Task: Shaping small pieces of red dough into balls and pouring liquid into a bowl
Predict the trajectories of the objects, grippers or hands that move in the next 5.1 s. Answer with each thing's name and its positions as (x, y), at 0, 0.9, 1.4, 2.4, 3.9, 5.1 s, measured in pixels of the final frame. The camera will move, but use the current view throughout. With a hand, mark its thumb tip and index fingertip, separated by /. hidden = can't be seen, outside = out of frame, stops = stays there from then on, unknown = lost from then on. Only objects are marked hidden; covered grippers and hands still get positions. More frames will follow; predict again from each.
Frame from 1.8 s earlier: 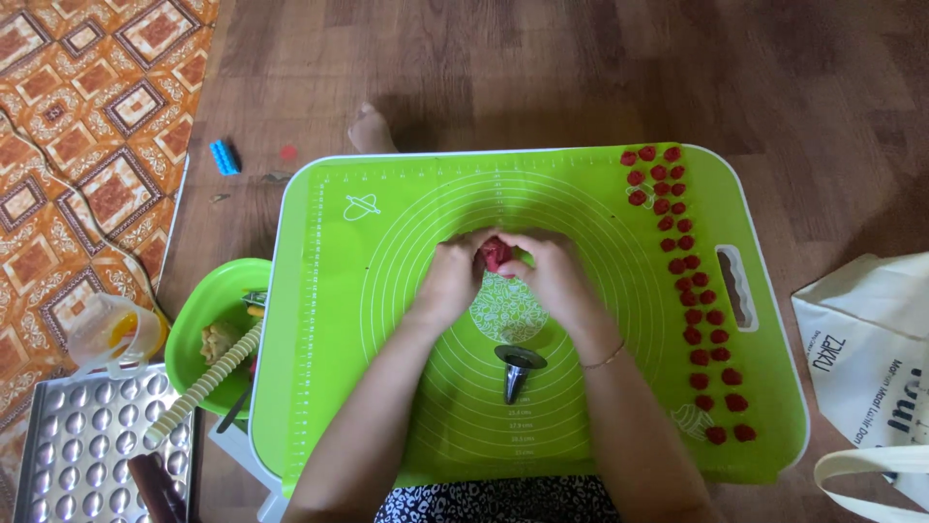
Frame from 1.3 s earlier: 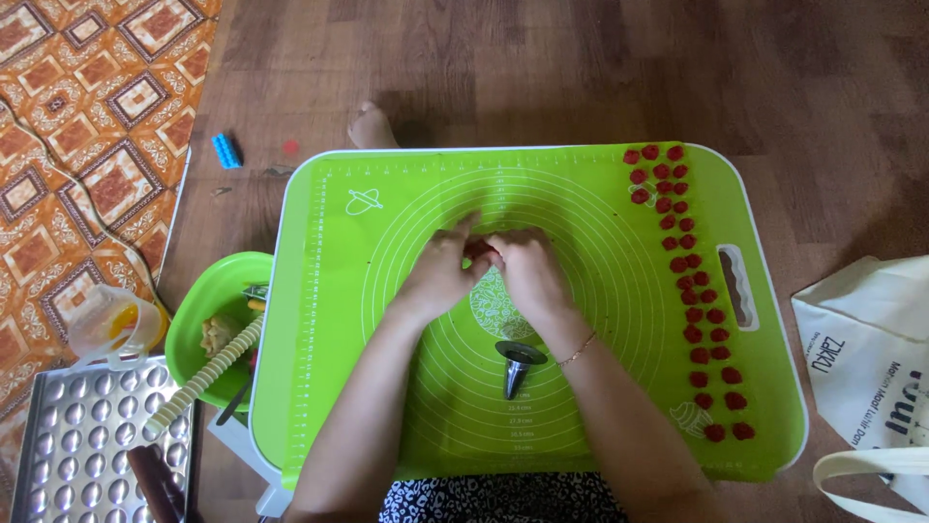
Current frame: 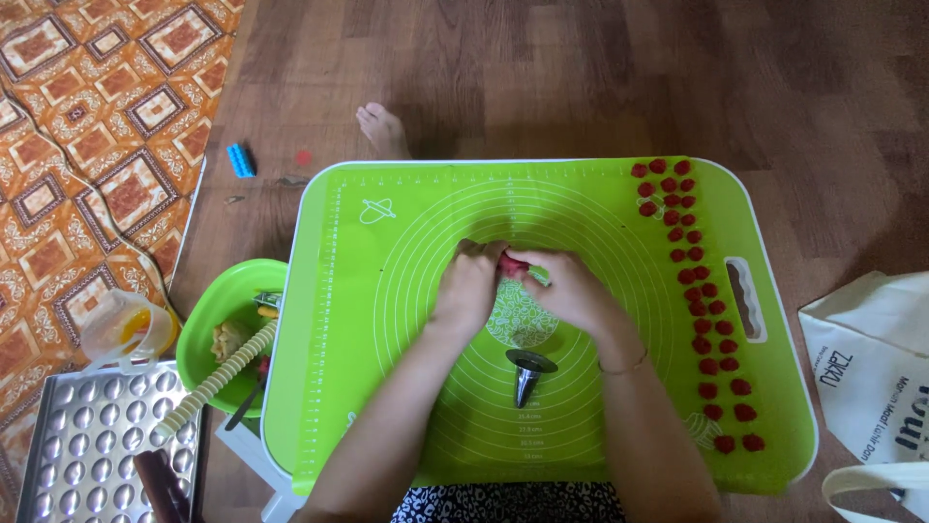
large lump of red dough: (512, 266) (493, 268) (493, 272) (509, 265) (507, 244) (511, 256)
left hand: (497, 282)/(504, 256) (481, 269)/(489, 260) (477, 271)/(485, 231) (493, 286)/(508, 256) (503, 256)/(506, 238) (493, 266)/(501, 245)
right hand: (523, 282)/(510, 260) (512, 274)/(496, 265) (497, 289)/(489, 263) (517, 283)/(504, 256) (505, 262)/(512, 219) (519, 267)/(518, 241)

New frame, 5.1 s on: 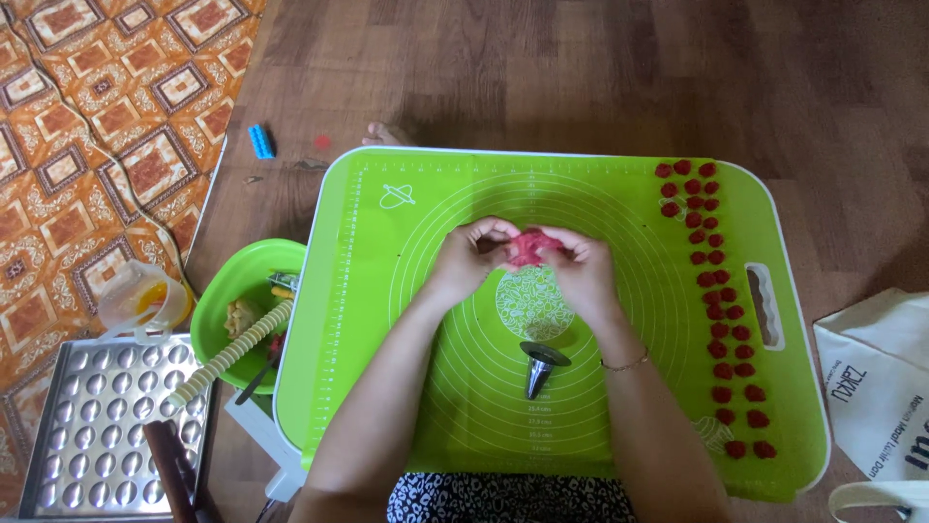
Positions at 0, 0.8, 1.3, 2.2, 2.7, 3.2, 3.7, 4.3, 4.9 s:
large lump of red dough: (530, 248) (542, 237) (523, 238) (532, 260) (559, 264) (527, 266) (484, 265) (542, 243) (530, 245)
left hand: (511, 257)/(520, 237) (501, 217)/(520, 212) (465, 204)/(480, 198) (431, 201)/(444, 192) (419, 198)/(435, 188) (425, 195)/(440, 188) (406, 192)/(413, 183) (405, 192)/(417, 187) (411, 193)/(423, 188)
right hand: (537, 259)/(537, 233) (550, 241)/(545, 215) (510, 265)/(518, 234) (527, 308)/(516, 264) (572, 262)/(560, 289) (519, 305)/(522, 273) (476, 296)/(476, 270) (549, 259)/(551, 247) (534, 250)/(534, 237)

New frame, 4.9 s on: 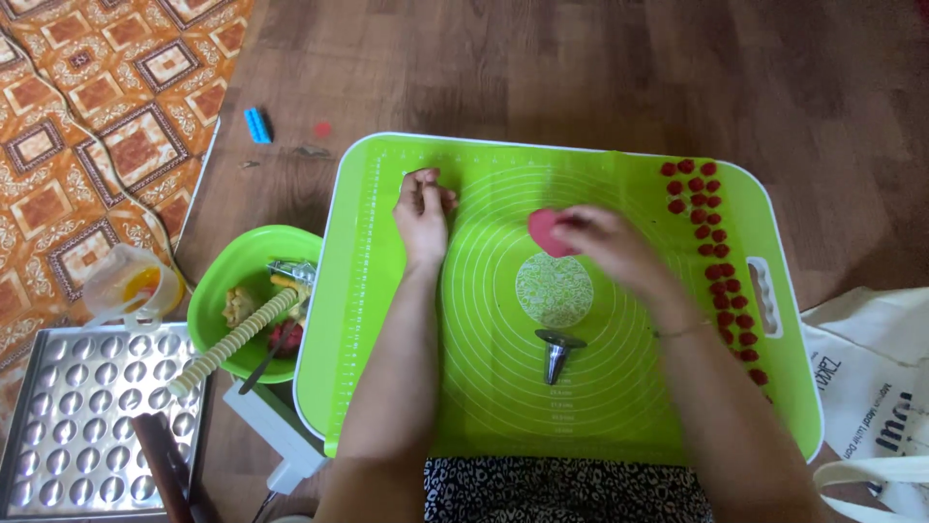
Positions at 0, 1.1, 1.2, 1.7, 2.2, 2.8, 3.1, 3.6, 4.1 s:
large lump of red dough: (550, 231) (564, 243) (564, 245) (558, 244) (549, 238) (551, 239) (542, 243) (538, 242) (541, 251)
right hand: (556, 235)/(553, 224) (578, 271)/(548, 226) (580, 274)/(553, 233) (560, 254)/(550, 246) (548, 258)/(541, 230) (563, 266)/(532, 216) (540, 266)/(536, 235) (556, 255)/(540, 243) (536, 260)/(533, 251)

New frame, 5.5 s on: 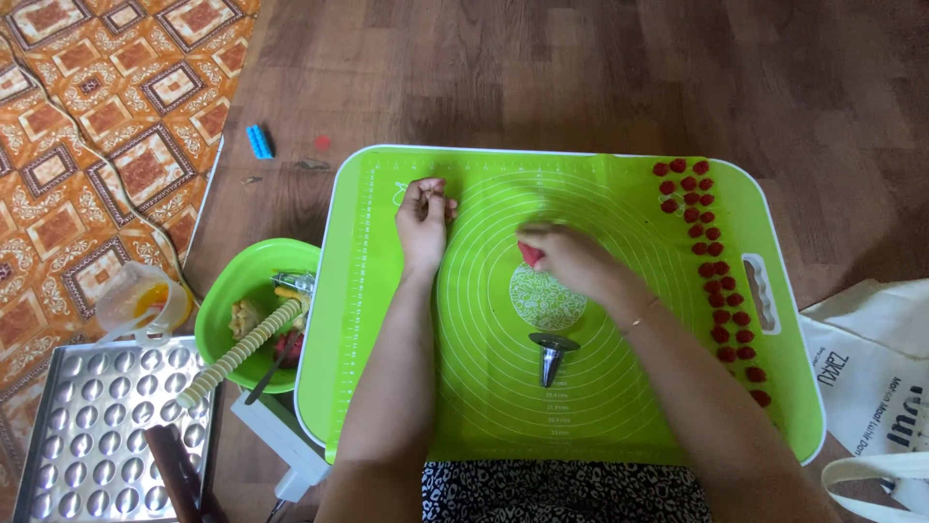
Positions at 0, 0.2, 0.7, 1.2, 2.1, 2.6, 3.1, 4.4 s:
large lump of red dough: (530, 253) (533, 254) (539, 258) (540, 255) (548, 230) (531, 238) (545, 227) (513, 258)
right hand: (540, 266)/(518, 245) (539, 266)/(518, 254) (556, 288)/(516, 244) (567, 265)/(533, 233) (566, 250)/(543, 221) (502, 286)/(511, 239) (540, 247)/(529, 229) (498, 293)/(516, 237)

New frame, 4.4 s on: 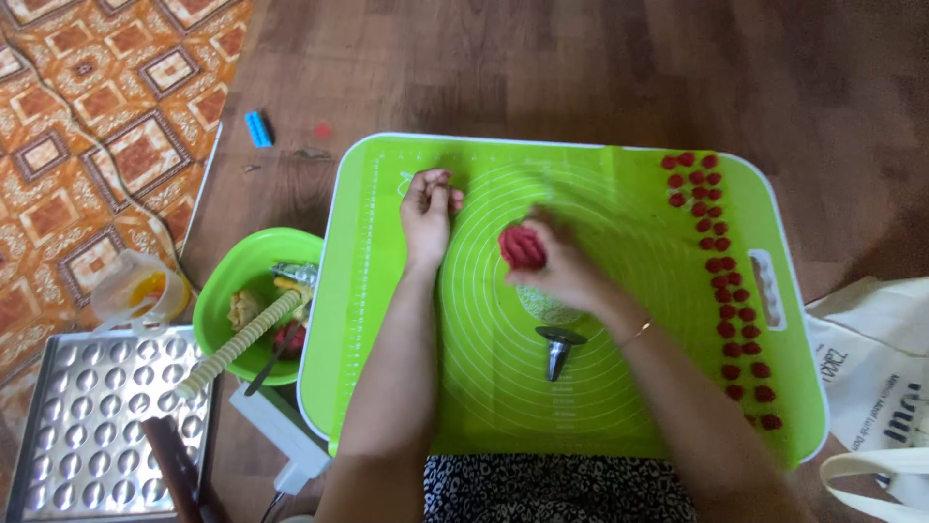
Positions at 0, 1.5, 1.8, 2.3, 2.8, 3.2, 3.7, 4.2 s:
large lump of red dough: (521, 247) (515, 251) (546, 226) (549, 209) (540, 223) (534, 228) (544, 211) (524, 203)
left hand: (441, 184)/(448, 173) (447, 190)/(457, 177) (446, 192)/(455, 177) (534, 230)/(540, 194) (539, 228)/(529, 210) (523, 234)/(517, 212) (546, 229)/(535, 202) (514, 210)/(504, 186)
right hand: (505, 282)/(524, 226) (531, 257)/(505, 244) (547, 233)/(536, 206) (543, 228)/(546, 202) (553, 242)/(551, 186) (546, 251)/(549, 191) (552, 232)/(555, 194) (532, 235)/(547, 181)

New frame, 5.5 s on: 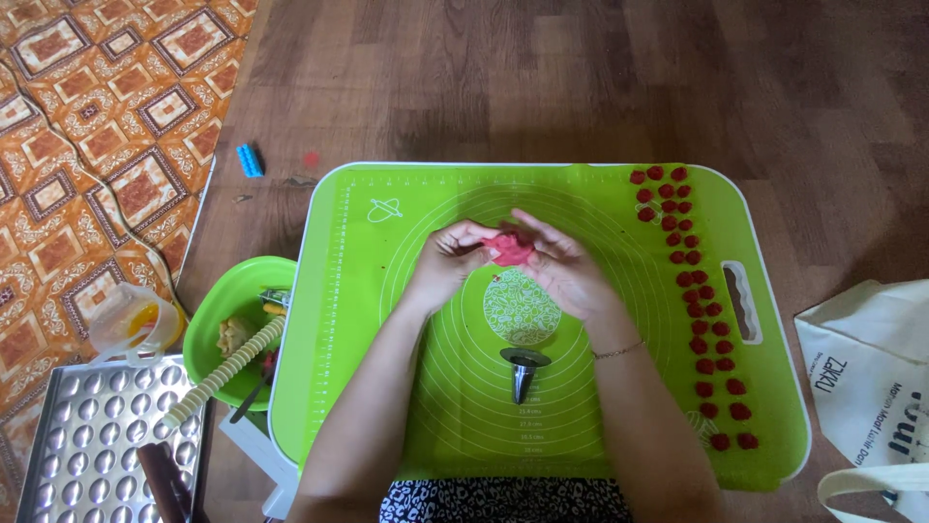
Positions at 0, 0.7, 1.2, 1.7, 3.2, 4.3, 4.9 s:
left hand: (497, 255)/(499, 232) (516, 254)/(503, 211) (496, 258)/(501, 229) (508, 245)/(515, 224) (498, 248)/(488, 216) (504, 250)/(499, 229) (506, 251)/(502, 218)
right hand: (526, 259)/(518, 212) (517, 256)/(515, 234) (508, 265)/(513, 219) (515, 249)/(517, 232) (511, 267)/(501, 229) (512, 254)/(503, 220) (521, 253)/(509, 228)

